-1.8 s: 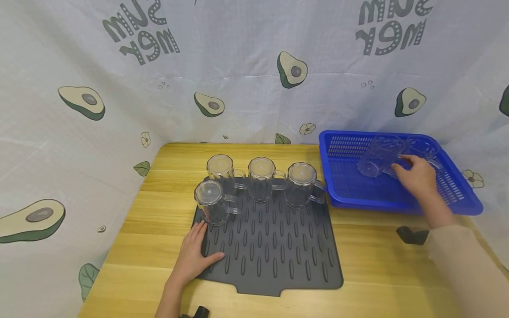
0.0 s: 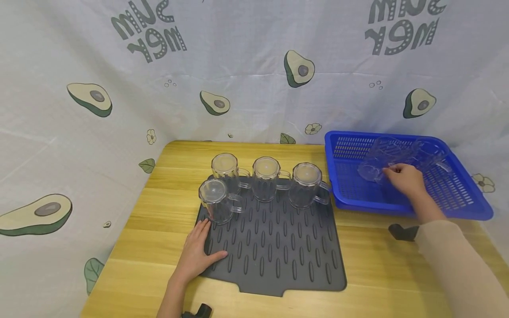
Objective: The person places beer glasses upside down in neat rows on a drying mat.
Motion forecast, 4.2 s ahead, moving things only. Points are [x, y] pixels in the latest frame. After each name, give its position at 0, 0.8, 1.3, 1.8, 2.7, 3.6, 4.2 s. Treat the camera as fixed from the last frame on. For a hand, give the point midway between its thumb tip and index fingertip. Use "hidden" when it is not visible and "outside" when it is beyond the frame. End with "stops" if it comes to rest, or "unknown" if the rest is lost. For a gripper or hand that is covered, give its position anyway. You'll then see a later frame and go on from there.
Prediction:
clear beer mug: [379, 160] [379, 161] [381, 166] [378, 161] [369, 155] [357, 155] [342, 160]
right hand: [400, 170] [401, 166] [403, 165] [401, 162] [397, 160] [387, 163] [374, 169]

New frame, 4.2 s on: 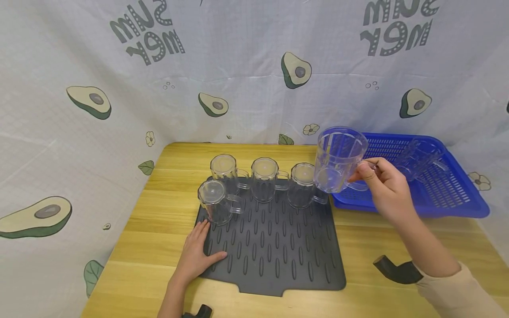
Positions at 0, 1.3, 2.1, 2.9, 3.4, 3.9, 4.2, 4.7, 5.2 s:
clear beer mug: [339, 160] [292, 178] [285, 184] [276, 186] [271, 190] [270, 192] [270, 194] [265, 211] [264, 223]
right hand: [370, 168] [327, 183] [319, 191] [310, 192] [306, 196] [304, 202] [303, 206] [297, 227] [297, 244]

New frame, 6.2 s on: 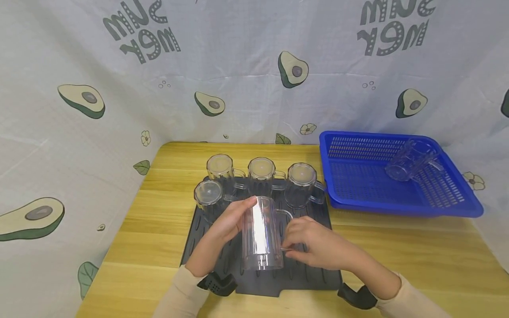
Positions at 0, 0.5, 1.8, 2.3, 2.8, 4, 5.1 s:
clear beer mug: [262, 234] [262, 239] [260, 233] [262, 228] [264, 228] [262, 221] [257, 208]
left hand: [271, 203] [269, 203] [272, 210] [274, 213] [276, 215] [269, 206] [265, 199]
right hand: [293, 256] [297, 236] [298, 214] [295, 216] [294, 221] [290, 217] [282, 205]

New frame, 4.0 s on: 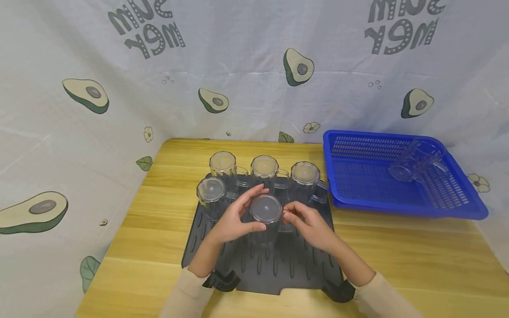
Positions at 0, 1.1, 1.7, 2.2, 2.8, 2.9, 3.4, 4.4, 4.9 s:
clear beer mug: [265, 219] [260, 206] stops
left hand: [273, 205] [269, 197] [266, 190] [261, 194] [246, 223] [243, 228] [224, 238] unknown
right hand: [293, 216] [285, 203] [285, 199] [291, 196] [316, 190] [320, 189] [338, 182] [408, 167] [438, 161]

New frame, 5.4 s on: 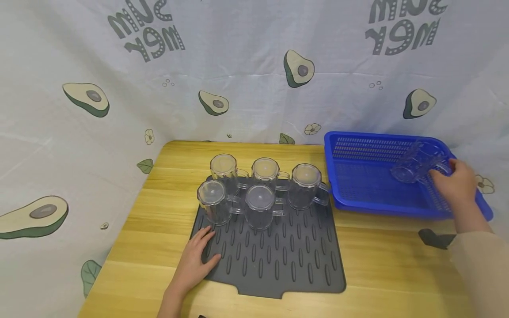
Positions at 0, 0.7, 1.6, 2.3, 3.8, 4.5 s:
clear beer mug: [414, 162] [415, 162] [414, 168] [416, 172] [391, 154] [371, 163]
right hand: [459, 164] [455, 169] [441, 174] [443, 164] [425, 155] [408, 165]

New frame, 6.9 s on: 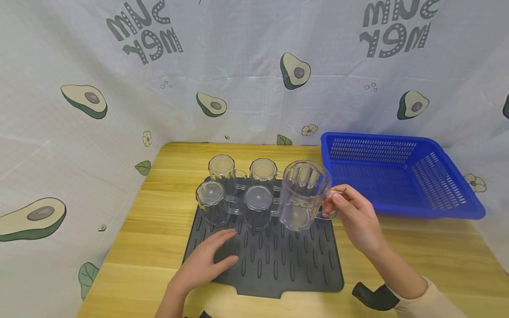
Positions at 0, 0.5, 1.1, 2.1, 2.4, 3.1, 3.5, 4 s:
clear beer mug: [302, 195] [301, 199] [297, 206] [292, 231] [290, 231] [289, 237] [289, 239] [290, 244]
left hand: [246, 246] [292, 230] [293, 222] [292, 210] [291, 208] [296, 212] [298, 214] [301, 218]
right hand: [342, 199] [340, 203] [336, 218] [327, 254] [326, 258] [323, 267] [324, 268] [334, 254]

